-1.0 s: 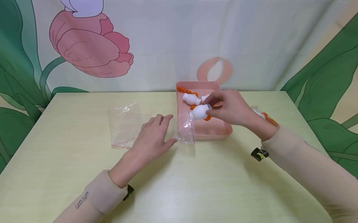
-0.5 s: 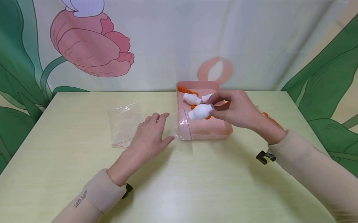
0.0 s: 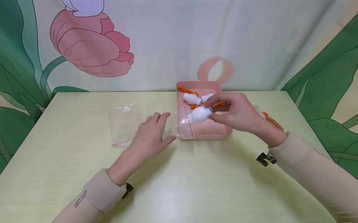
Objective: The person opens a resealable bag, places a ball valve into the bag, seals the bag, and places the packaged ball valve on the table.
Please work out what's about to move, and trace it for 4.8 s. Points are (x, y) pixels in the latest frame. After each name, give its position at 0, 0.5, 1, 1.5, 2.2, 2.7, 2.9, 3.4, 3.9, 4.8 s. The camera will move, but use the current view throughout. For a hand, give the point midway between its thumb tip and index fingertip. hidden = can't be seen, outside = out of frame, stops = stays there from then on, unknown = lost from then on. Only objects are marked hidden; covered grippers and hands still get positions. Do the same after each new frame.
white ball valve with orange handle: (201, 113) (198, 118) (195, 121) (193, 123) (190, 126) (190, 124) (190, 124) (190, 125) (189, 123) (187, 126)
clear resealable bag with red strip: (176, 126) (178, 127) (179, 131) stops
left hand: (169, 124) (172, 126) (178, 129) (179, 128) (181, 131) (180, 130) (180, 130) (179, 128) (180, 127) (181, 125)
right hand: (200, 112) (199, 118) (197, 121) (196, 124) (193, 127) (193, 122) (193, 123) (193, 122) (193, 120) (191, 124)

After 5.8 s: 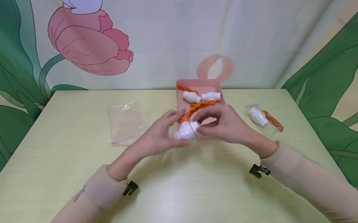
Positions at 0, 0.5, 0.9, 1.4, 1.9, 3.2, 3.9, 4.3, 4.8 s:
white ball valve with orange handle: (187, 128) (186, 128) (185, 128) (185, 128) (183, 129) (184, 134) (185, 140) stops
clear resealable bag with red strip: (180, 133) (181, 132) (180, 132) (181, 131) (182, 132) (184, 136) (185, 141) stops
left hand: (182, 124) (184, 124) (185, 123) (185, 124) (184, 124) (189, 127) (190, 123) (191, 124) (187, 122)
right hand: (190, 124) (189, 125) (187, 127) (189, 126) (196, 112) (189, 117) (187, 121) (188, 121) (192, 127)

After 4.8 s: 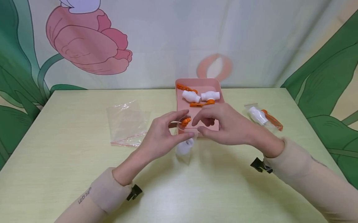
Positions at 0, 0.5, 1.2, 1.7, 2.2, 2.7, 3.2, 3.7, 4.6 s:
white ball valve with orange handle: (185, 142) (185, 142) (194, 141) (196, 135) (194, 134) (191, 137) (188, 140) (195, 134) (197, 131)
clear resealable bag with red strip: (185, 142) (186, 143) (193, 138) (195, 131) (195, 128) (192, 130) (189, 133) (194, 129) (196, 126)
left hand: (186, 122) (186, 121) (179, 114) (177, 115) stops
right hand: (192, 126) (190, 127) (195, 122) (201, 116) (204, 111) (201, 110) (198, 120) (202, 118) (203, 114)

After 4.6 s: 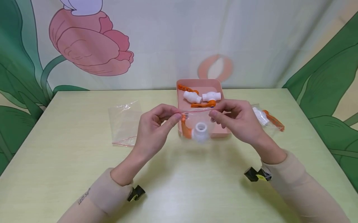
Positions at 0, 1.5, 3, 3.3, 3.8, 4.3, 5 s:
white ball valve with orange handle: (198, 132) (198, 134) (198, 139) (199, 138) (195, 140) stops
clear resealable bag with red strip: (197, 127) (197, 130) (197, 133) (197, 133) stops
left hand: (177, 115) (184, 116) (186, 119) (189, 120) (188, 122) (185, 125) (183, 122)
right hand: (204, 115) (198, 117) (193, 120) (192, 122) (191, 123) (193, 126) (197, 123)

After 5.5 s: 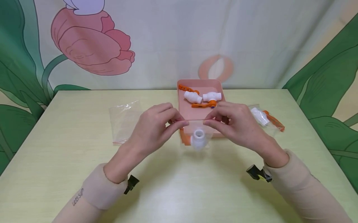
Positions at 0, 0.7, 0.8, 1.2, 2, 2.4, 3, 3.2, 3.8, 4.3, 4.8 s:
white ball valve with orange handle: (196, 138) (198, 138) (198, 137) (199, 135) (201, 131) (201, 126) (200, 127) (201, 128) (207, 128) (218, 125) (231, 121)
clear resealable bag with red strip: (196, 134) (197, 134) (197, 133) (198, 130) (197, 122) (197, 119) (197, 120) (197, 121) (202, 122) (214, 120) (227, 117)
left hand: (180, 124) (181, 123) (181, 122) (181, 119) (176, 114) (177, 113) (178, 113) (178, 114) (180, 112) (182, 122) (178, 129)
right hand: (199, 123) (201, 123) (201, 121) (201, 116) (199, 121) (190, 124) (189, 127) (190, 129) (196, 129) (206, 126) (218, 120)

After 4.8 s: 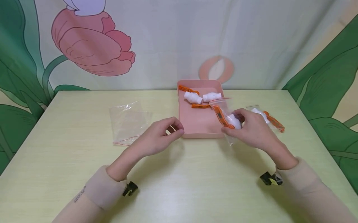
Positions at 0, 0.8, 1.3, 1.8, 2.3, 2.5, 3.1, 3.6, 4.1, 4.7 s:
white ball valve with orange handle: (232, 122) (250, 122) (253, 120) (256, 112) (258, 108) (258, 107) (256, 109) (256, 110) (259, 111) (259, 111)
clear resealable bag with red strip: (227, 118) (247, 119) (251, 117) (254, 110) (256, 105) (256, 104) (254, 104) (253, 105) (257, 108) (257, 108)
bagged white and orange ball valve: (266, 120) (266, 116) (266, 115) hidden hidden hidden (274, 107) stops
clear resealable bag with red strip: (131, 124) (131, 124) (131, 124) (131, 124) (133, 122) (132, 122) (132, 122) (133, 123) (136, 122) (139, 121)
left hand: (179, 130) (165, 128) (159, 129) (143, 129) (134, 133) (139, 131) (139, 136) (139, 133) (139, 129) (150, 124)
right hand: (218, 121) (235, 122) (239, 121) (242, 114) (244, 111) (245, 109) (243, 111) (241, 111) (229, 109) (209, 113)

